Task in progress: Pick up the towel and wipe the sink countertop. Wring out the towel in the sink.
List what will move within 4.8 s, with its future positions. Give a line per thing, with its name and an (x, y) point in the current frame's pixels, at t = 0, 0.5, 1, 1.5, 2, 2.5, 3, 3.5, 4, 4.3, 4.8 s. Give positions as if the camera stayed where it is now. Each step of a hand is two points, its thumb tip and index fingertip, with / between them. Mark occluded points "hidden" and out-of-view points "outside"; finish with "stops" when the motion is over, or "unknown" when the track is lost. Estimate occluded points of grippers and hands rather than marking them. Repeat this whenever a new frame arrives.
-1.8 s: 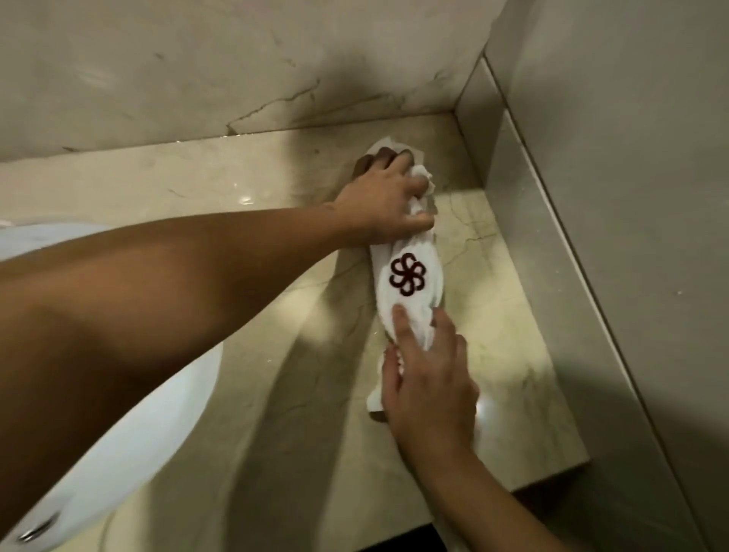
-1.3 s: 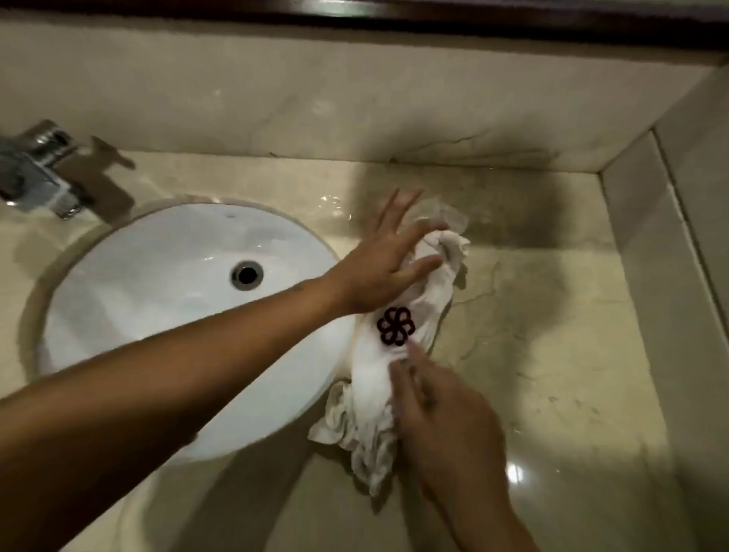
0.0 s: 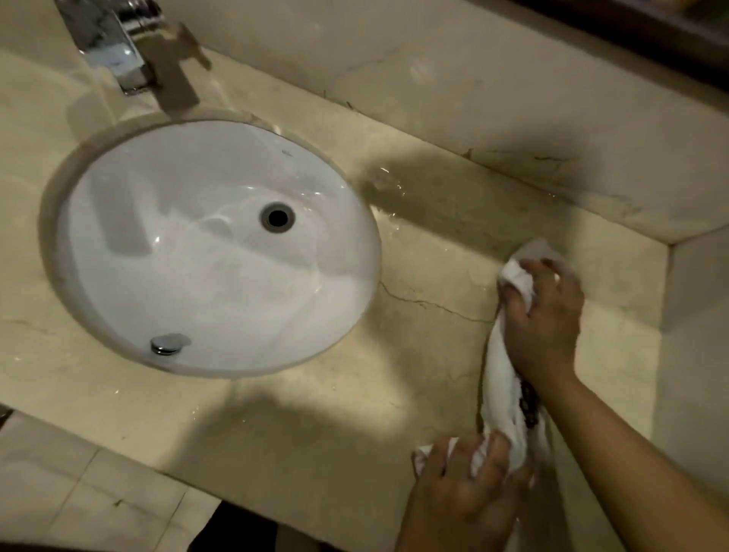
white towel with red flower emblem: (509, 387) (333, 355) (369, 432) (264, 435) (71, 396) outside outside outside outside outside outside
left hand: (464, 418)/(474, 408) (304, 446)/(320, 399) (294, 454)/(289, 472) (174, 384)/(171, 405) outside outside outside (48, 125)/(69, 112) outside outside/(27, 220) outside
right hand: (507, 284)/(521, 267) (362, 255)/(371, 231) (394, 402)/(420, 388) (285, 457)/(298, 409) (119, 436)/(164, 391) outside outside outside outside/(62, 238) outside/(38, 265) outside

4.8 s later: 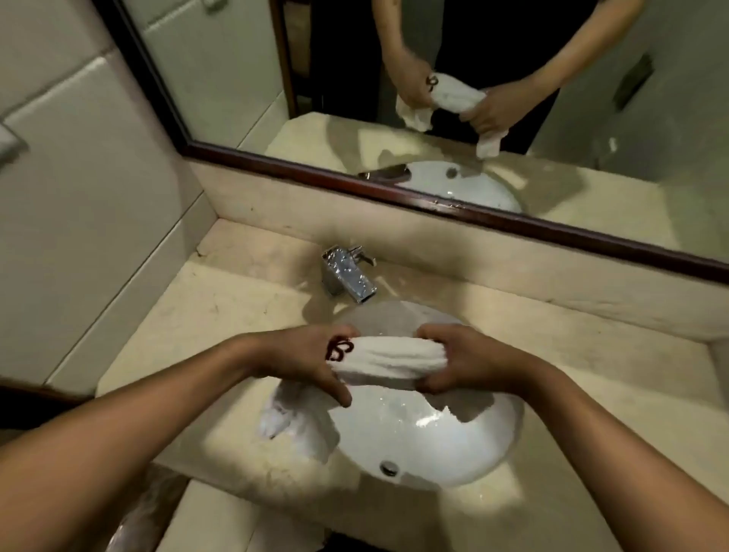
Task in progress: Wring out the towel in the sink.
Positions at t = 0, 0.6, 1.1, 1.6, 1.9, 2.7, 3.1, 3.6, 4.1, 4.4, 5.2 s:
white towel with red flower emblem: (382, 362) (561, 275) (584, 302) (491, 267) (447, 261) (465, 263) (446, 258) (414, 270) (413, 276) (435, 273) (417, 302)
left hand: (346, 403)/(356, 359) (638, 158)/(551, 177) (549, 226)/(515, 189) (472, 155)/(494, 145) (447, 157)/(432, 170) (421, 210)/(413, 178) (432, 182)/(432, 183) (402, 227)/(400, 241) (399, 239)/(413, 249) (406, 227)/(406, 223) (415, 264)/(407, 261)
right hand: (421, 389)/(416, 363) (525, 351)/(579, 242) (587, 327)/(541, 286) (550, 268)/(453, 298) (405, 289)/(434, 230) (473, 263)/(449, 275) (485, 243)/(426, 257) (416, 305)/(433, 256) (434, 324)/(444, 268) (438, 329)/(434, 268) (397, 339)/(421, 326)

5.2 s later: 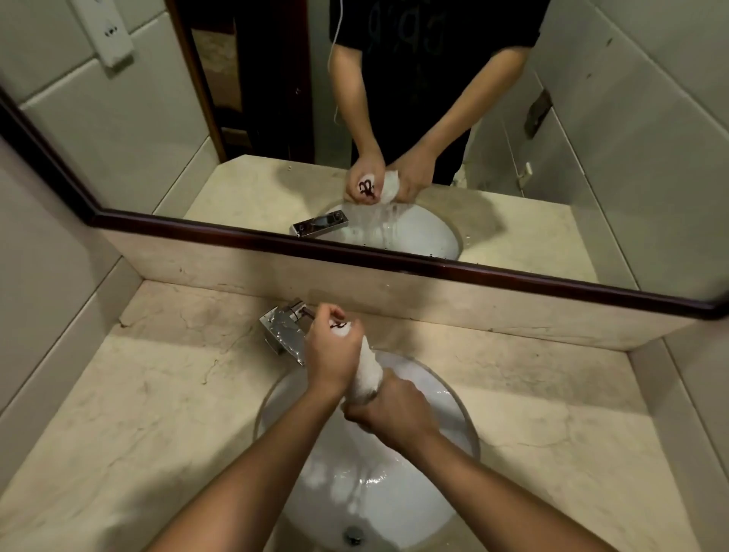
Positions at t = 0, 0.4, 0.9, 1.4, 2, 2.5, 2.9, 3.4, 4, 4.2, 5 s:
white towel with red flower emblem: (362, 366) (388, 386) (351, 390) (358, 381) (364, 390) (386, 391) (381, 355) (384, 350) (431, 386) (415, 431) (378, 379)
left hand: (357, 325)/(348, 323) (360, 303)/(379, 266) (347, 307)/(347, 331) (350, 312)/(353, 330) (373, 316)/(368, 342) (381, 299)/(409, 259) (368, 268)/(366, 279) (351, 265)/(350, 288) (371, 290)/(406, 233) (417, 358)/(474, 239) (372, 302)/(380, 273)
right hand: (344, 412)/(368, 391) (387, 434)/(358, 409) (326, 458)/(335, 424) (330, 424)/(359, 358) (359, 434)/(381, 401) (381, 406)/(329, 396) (370, 417)/(370, 365) (367, 410)/(408, 320) (445, 462)/(410, 429) (432, 499)/(366, 449) (350, 420)/(363, 408)

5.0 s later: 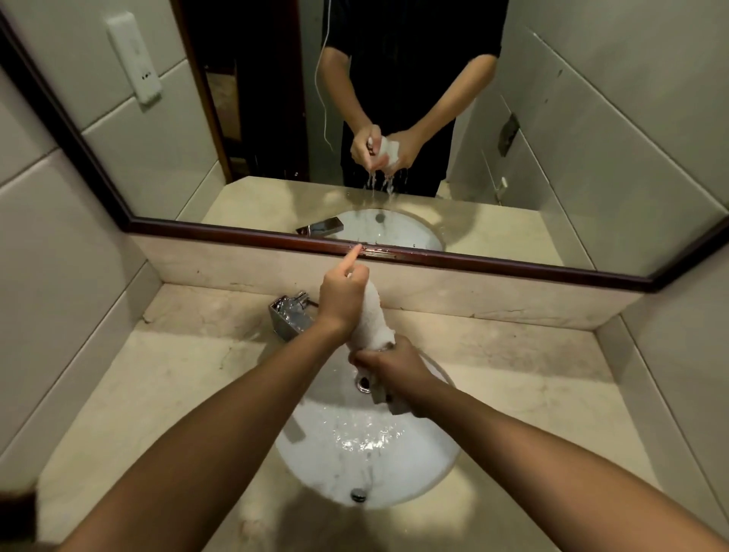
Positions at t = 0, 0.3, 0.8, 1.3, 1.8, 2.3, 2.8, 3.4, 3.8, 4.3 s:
white towel with red flower emblem: (372, 330) (382, 330) (376, 338) (385, 367) (381, 379) (383, 353) (354, 353) (347, 381) (349, 400) (350, 411)
left hand: (365, 269)/(371, 250) (389, 272)/(396, 269) (388, 278)/(400, 257) (391, 320)/(399, 317) (388, 338)/(397, 336) (394, 291)/(422, 281) (353, 276)/(371, 259) (348, 341)/(359, 323) (348, 366)/(359, 345) (351, 354)/(357, 359)
right hand: (352, 359)/(362, 355) (364, 366)/(366, 357) (354, 377)/(366, 365) (366, 389)/(374, 381) (364, 404)/(370, 390) (385, 378)/(371, 399) (350, 398)/(332, 380) (340, 411)/(343, 413) (340, 430)/(343, 432) (336, 441)/(348, 428)

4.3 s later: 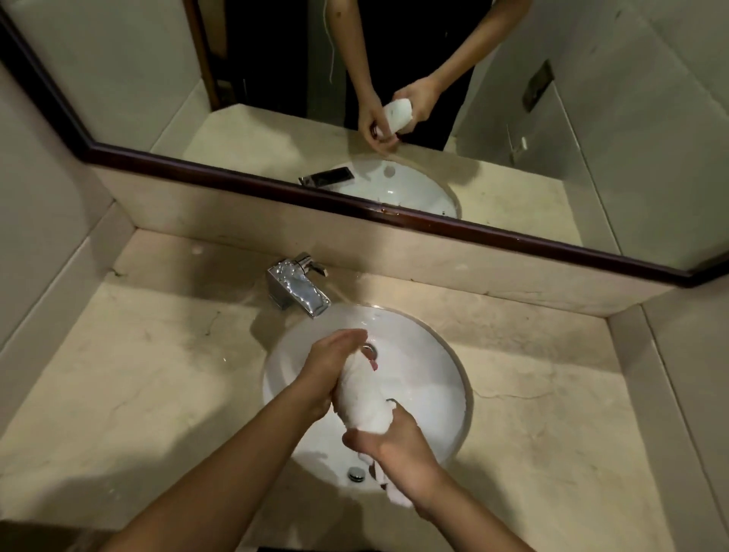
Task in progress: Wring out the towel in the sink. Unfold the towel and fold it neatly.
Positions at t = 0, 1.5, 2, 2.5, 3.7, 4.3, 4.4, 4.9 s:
white towel with red flower emblem: (363, 404) (429, 366) (394, 383) (388, 405) (316, 263) (295, 277) (317, 287) (339, 272)
left hand: (366, 338)/(371, 343) (433, 319)/(430, 294) (396, 346)/(401, 340) (384, 373)/(390, 362) (354, 268)/(293, 177) (252, 225)/(248, 143) (261, 230)/(274, 169) (149, 121)/(174, 181)

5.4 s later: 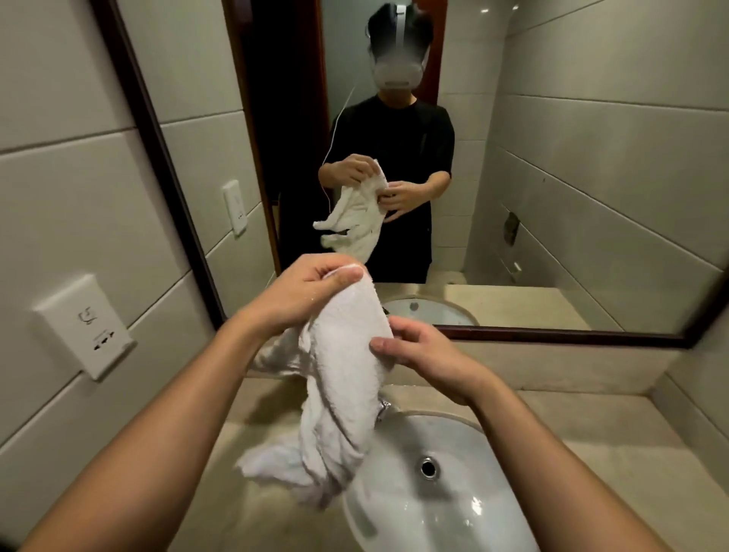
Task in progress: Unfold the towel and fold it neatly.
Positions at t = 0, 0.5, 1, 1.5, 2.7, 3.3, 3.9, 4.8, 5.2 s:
white towel with red flower emblem: (336, 387) (373, 399) (388, 391) (397, 378) (374, 398) (414, 387) (396, 389) (383, 383) (396, 405)
left hand: (360, 268)/(370, 281) (341, 292)/(327, 269) (349, 361)/(358, 391) (325, 330)/(320, 304) (352, 382)/(327, 369) (303, 377)/(294, 378) (319, 274)/(325, 273) (259, 273)/(271, 278) (240, 292)/(249, 297)
right hand: (374, 340)/(364, 336) (375, 312)/(361, 314) (422, 295)/(400, 294) (459, 331)/(457, 318) (390, 317)/(436, 327) (466, 265)/(509, 295) (517, 324)/(534, 352) (487, 349)/(521, 353) (502, 352)/(540, 370)

